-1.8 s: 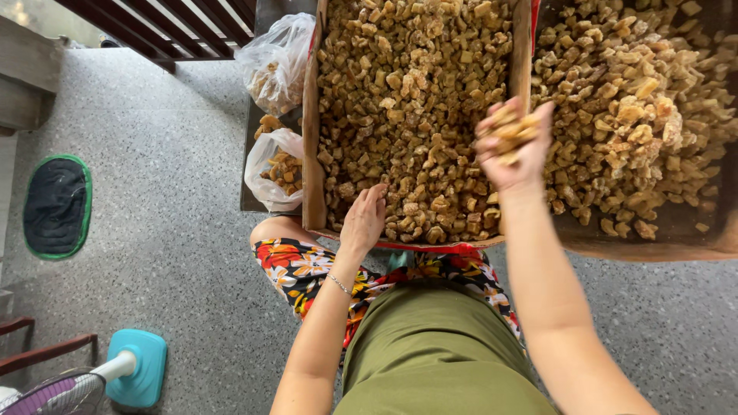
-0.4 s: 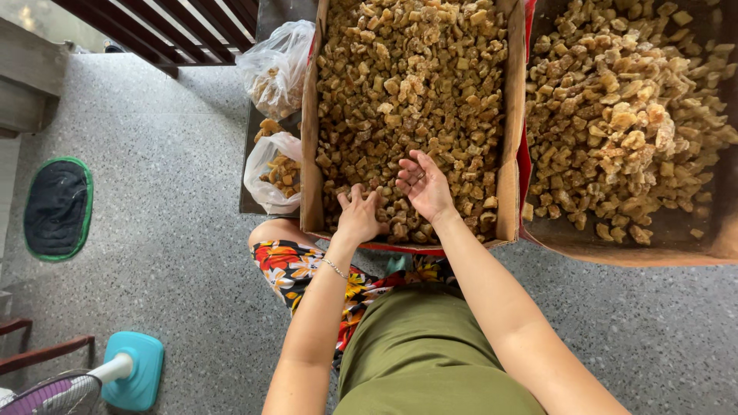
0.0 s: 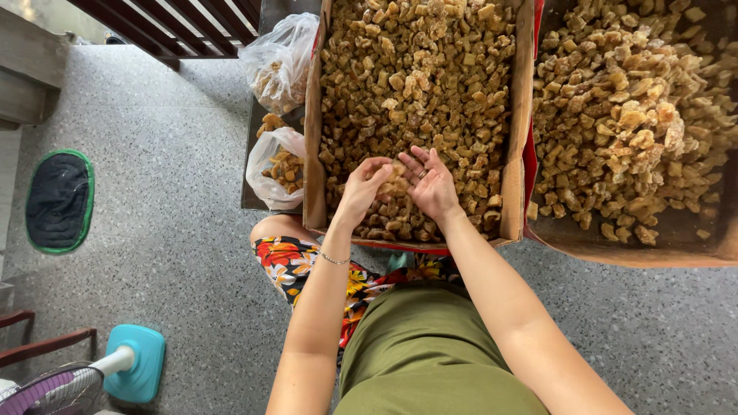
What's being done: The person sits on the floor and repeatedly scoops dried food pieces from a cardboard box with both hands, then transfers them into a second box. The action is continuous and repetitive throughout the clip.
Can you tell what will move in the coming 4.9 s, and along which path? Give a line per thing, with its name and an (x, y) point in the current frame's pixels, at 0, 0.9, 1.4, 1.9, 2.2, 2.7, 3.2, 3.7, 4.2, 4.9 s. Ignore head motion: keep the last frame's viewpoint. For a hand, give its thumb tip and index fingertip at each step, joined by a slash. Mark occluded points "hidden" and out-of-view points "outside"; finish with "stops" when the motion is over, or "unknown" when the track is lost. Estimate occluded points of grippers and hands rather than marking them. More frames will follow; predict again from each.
handful of dried food pieces: (393, 179) (396, 169) (390, 177) (389, 181) (416, 167) (419, 180) (415, 173) (411, 177) stops
left hand: (388, 168)/(390, 164) (394, 176)/(386, 164) (387, 176)/(382, 168) (385, 178)/(388, 182) (399, 181)/(403, 174) (399, 168)/(401, 155) (359, 154)/(378, 149) (381, 158)/(398, 154) (366, 158)/(387, 154) (392, 176)/(385, 152)
right hand: (436, 151)/(414, 148) (406, 168)/(400, 158) (401, 177)/(391, 171) (397, 176)/(391, 177) (427, 156)/(416, 162) (444, 150)/(406, 153) (436, 149)/(408, 149) (431, 155)/(401, 151) (435, 149)/(405, 153) (421, 154)/(405, 154)

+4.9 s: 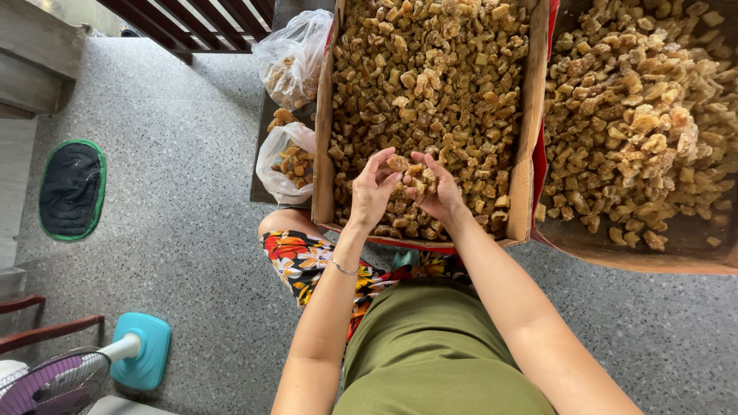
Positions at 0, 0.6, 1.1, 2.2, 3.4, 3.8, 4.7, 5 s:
handful of dried food pieces: (416, 175) (443, 170) (440, 172) (423, 175) (460, 162) (658, 105) hidden hidden
left hand: (400, 174)/(394, 150) (405, 175)/(397, 152) (368, 182)/(372, 173) (398, 161)/(398, 141) (382, 194)/(381, 178) (391, 201)/(388, 177) (397, 223)/(393, 194) (394, 213)/(394, 192)
right hand: (429, 153)/(413, 153) (458, 148)/(443, 145) (461, 144)/(434, 145) (442, 153)/(415, 146) (483, 134)/(461, 132) outside/(720, 61) (421, 186)/(428, 149) (415, 191)/(406, 172)

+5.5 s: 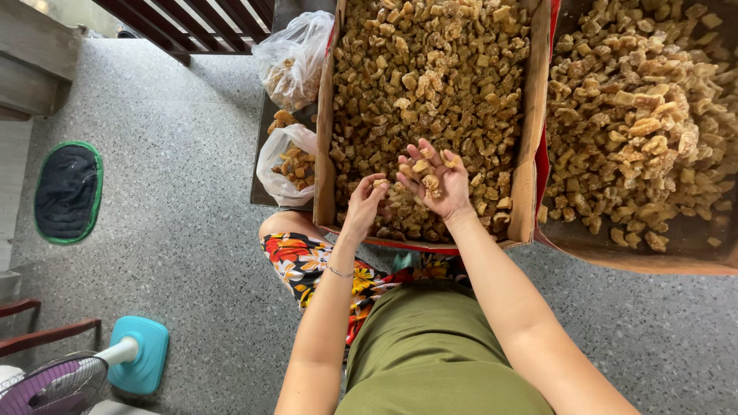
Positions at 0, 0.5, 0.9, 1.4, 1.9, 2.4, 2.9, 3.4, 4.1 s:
left hand: (382, 183)/(384, 177) (378, 171)/(393, 167) (400, 174)/(407, 159) (409, 174)/(419, 146) (405, 193)/(395, 182) (402, 192)/(402, 185) (386, 181)/(399, 188) (392, 182)/(398, 185) (386, 183)/(383, 171)
right hand: (445, 151)/(421, 140) (445, 151)/(410, 146) stops

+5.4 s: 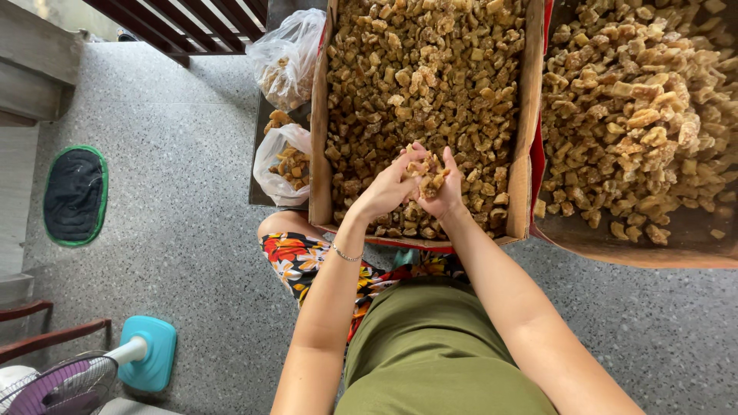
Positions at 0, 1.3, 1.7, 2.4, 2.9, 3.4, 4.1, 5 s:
handful of dried food pieces: (428, 174) (460, 155) (657, 48) hidden hidden hidden hidden hidden
handful of dried food pieces: hidden hidden hidden hidden (393, 178) (427, 175) stops
left hand: (417, 175)/(423, 155) (381, 198)/(378, 181) (397, 214)/(380, 181) (398, 217)/(393, 192) (401, 182)/(392, 169) (403, 156)/(407, 143) (339, 158)/(337, 142) (365, 185)/(361, 165)
right hand: (448, 148)/(414, 145) (475, 126)/(460, 127) outside (445, 147)/(436, 154) (451, 148)/(424, 150) (452, 146)/(417, 144) (447, 147)/(425, 145) (447, 149)/(426, 141)

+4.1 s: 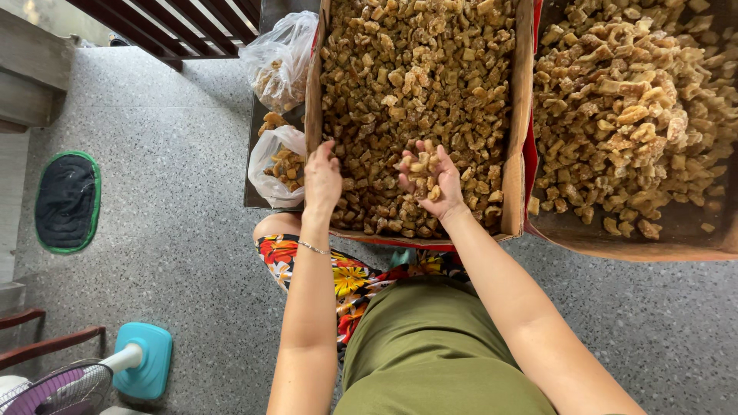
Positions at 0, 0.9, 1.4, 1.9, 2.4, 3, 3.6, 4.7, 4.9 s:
handful of dried food pieces: (422, 173) (422, 172) (414, 172) (416, 173) (414, 177) (413, 173) (437, 163) (420, 172) (420, 171)
left hand: (334, 159)/(331, 143) (360, 185)/(356, 165) (412, 170)/(409, 151) (374, 155)/(382, 141) (394, 160)/(389, 142) (372, 165)/(378, 157) (385, 200)/(374, 190) (400, 179)/(405, 150) (402, 171)/(401, 148)
right hand: (441, 146)/(419, 144) (441, 148)/(420, 140) (430, 152)/(403, 151) (435, 151)/(413, 147) (431, 154)/(407, 148) (442, 147)/(410, 144) (462, 147)/(442, 136) (446, 147)/(414, 138) (447, 148)/(415, 140)

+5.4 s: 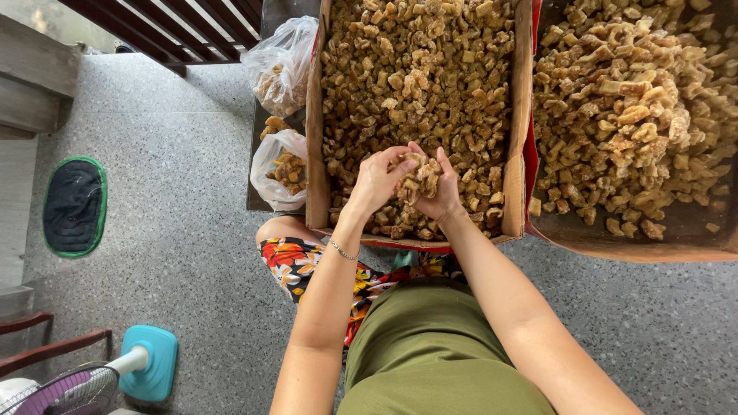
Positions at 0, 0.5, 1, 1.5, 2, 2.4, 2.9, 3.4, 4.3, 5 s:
handful of dried food pieces: (420, 176) (417, 173) (418, 178) (411, 181) (452, 159) (632, 68) hidden hidden hidden hidden
left hand: (413, 160)/(408, 149) (386, 157)/(388, 138) (397, 172)/(410, 147) (382, 166)/(375, 141) (361, 195)/(361, 183) (360, 193)/(359, 183) (362, 198)/(361, 180) (363, 195)/(360, 162) (382, 214)/(374, 194) (394, 166)/(394, 146)
right hand: (442, 146)/(410, 142) (439, 145)/(409, 145) (439, 148)/(409, 148) (422, 154)/(402, 153) (474, 135)/(454, 140) (716, 14)/(707, 26) (491, 120)/(494, 101) (437, 205)/(420, 174) (438, 151)/(410, 148) (434, 156)/(401, 156)

